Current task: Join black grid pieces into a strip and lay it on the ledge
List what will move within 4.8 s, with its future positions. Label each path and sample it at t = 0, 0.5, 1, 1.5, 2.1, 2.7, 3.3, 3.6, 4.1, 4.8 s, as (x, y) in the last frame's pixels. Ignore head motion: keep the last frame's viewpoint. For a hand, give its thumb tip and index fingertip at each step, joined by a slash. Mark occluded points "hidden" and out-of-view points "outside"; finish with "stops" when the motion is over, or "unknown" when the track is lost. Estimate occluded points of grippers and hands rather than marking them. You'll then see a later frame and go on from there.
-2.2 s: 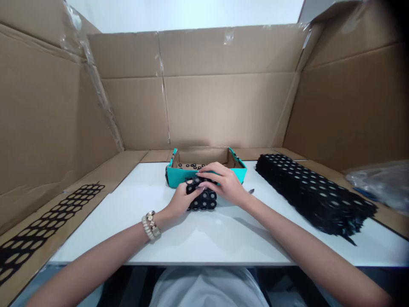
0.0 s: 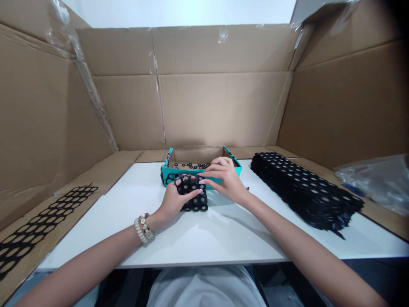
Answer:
black perforated grid piece: (192, 194) (196, 196) (199, 201) (201, 198) (202, 201) (203, 200) (199, 197) (200, 198) (200, 193) (196, 195)
left hand: (201, 190)/(195, 180) (206, 198)/(202, 185) (207, 199)/(204, 192) (205, 193)/(204, 190) (203, 196)/(202, 200) (205, 197)/(201, 203) (204, 194)/(202, 192) (203, 195)/(204, 196) (202, 189)/(200, 184) (199, 190)/(201, 187)
right hand: (201, 182)/(199, 178) (234, 147)/(229, 148) (197, 187)/(198, 186) (200, 180)/(199, 180) (193, 195)/(191, 186) (197, 179)/(198, 192) (197, 191)/(189, 180) (198, 188)/(191, 185) (209, 172)/(203, 168) (202, 181)/(197, 182)

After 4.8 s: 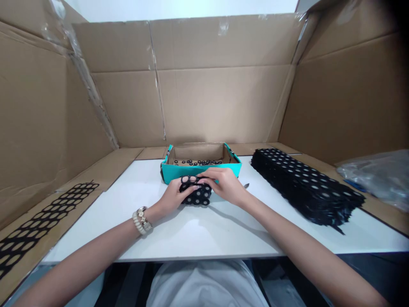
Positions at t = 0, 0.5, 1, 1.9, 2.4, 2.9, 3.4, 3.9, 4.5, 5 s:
left hand: (198, 186)/(200, 183) (200, 187)/(193, 179) (199, 185)/(193, 178) (200, 187)/(194, 180) (201, 187)/(194, 180) (201, 189)/(196, 183) (201, 193)/(196, 186) (203, 194)/(198, 186) (203, 197)/(196, 187) (202, 197)/(204, 199)
right hand: (201, 178)/(197, 178) (209, 170)/(204, 167) (201, 178)/(195, 174) (206, 170)/(200, 171) (213, 160)/(213, 168) (199, 184)/(208, 189) (289, 130)/(267, 128) (222, 151)/(220, 133) (196, 181)/(193, 180) (190, 194)/(186, 185)

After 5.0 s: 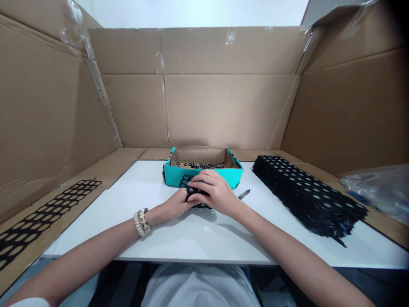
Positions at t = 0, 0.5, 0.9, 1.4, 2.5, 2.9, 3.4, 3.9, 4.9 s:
black perforated grid piece: (197, 194) (204, 198) (198, 194) (199, 192) (200, 190) (193, 189) (193, 195) (194, 192) (205, 199)
left hand: (203, 200)/(204, 202) (205, 202)/(208, 206) (201, 195)/(202, 201) (201, 193)/(204, 191) (200, 188)/(203, 184) (200, 187)/(197, 178) (201, 192)/(202, 187) (202, 194)/(200, 187) (200, 198)/(196, 207)
right hand: (191, 196)/(188, 187) (211, 166)/(202, 168) (195, 195)/(188, 185) (212, 169)/(207, 167) (255, 145)/(246, 137) (202, 184)/(196, 171) (206, 182)/(203, 186) (221, 160)/(217, 151) (205, 176)/(199, 184)

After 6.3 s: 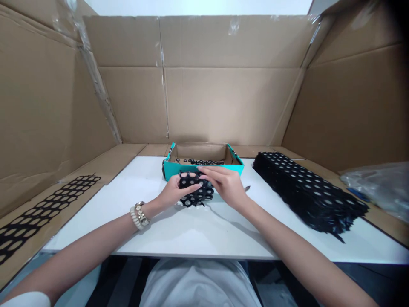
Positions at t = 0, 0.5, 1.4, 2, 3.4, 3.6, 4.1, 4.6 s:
black perforated grid piece: (196, 189) (196, 191) (191, 189) (192, 186) (200, 188) (200, 194) (204, 197) (199, 192)
left hand: (201, 186)/(201, 178) (200, 187)/(201, 184) (200, 187)/(193, 182) (201, 189)/(192, 184) (203, 191)/(192, 198) (201, 192)/(190, 202) (205, 196)/(198, 205) (199, 188)/(198, 196)
right hand: (205, 176)/(198, 170) (204, 175)/(201, 179) (200, 186)/(198, 183) (233, 149)/(228, 142) (204, 174)/(199, 166) (194, 191)/(190, 183) (238, 145)/(233, 142) (196, 189)/(191, 181)

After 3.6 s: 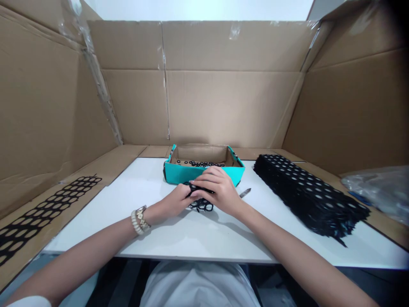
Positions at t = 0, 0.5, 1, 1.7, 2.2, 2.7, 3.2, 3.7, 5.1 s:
black perforated grid piece: (201, 196) (205, 199) (200, 194) (198, 190) (198, 190) (192, 186) (195, 188) (196, 193) (199, 196)
left hand: (201, 194)/(191, 204) (206, 198)/(199, 207) (200, 190)/(199, 198) (200, 184)/(203, 181) (199, 185)/(201, 184) (201, 187)/(195, 180) (202, 191)/(192, 184) (205, 197)/(200, 192) (204, 195)/(204, 197)
right hand: (195, 193)/(191, 185) (239, 148)/(234, 144) (197, 191)/(191, 183) (207, 175)/(203, 163) (247, 145)/(241, 140) (202, 184)/(201, 177) (255, 140)/(249, 137) (200, 182)/(200, 185) (198, 188)/(193, 187)

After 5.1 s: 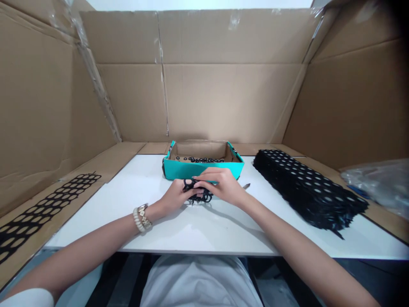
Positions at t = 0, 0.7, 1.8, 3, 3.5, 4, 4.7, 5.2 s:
black perforated grid piece: (198, 191) (196, 186) (194, 182) (195, 184) (202, 189) (201, 189) (203, 189) (199, 183)
left hand: (203, 190)/(203, 192) (203, 185)/(203, 182) (198, 180)/(199, 176) (201, 183)/(201, 187) (203, 189)/(208, 197) (205, 189)/(215, 191) (204, 184)/(211, 187) (202, 185)/(208, 190)
right hand: (197, 184)/(192, 183) (202, 180)/(199, 175) (205, 173)/(202, 177) (200, 175)/(196, 168) (204, 169)/(201, 176) (211, 168)/(206, 156) (230, 146)/(227, 139) (222, 151)/(216, 159)

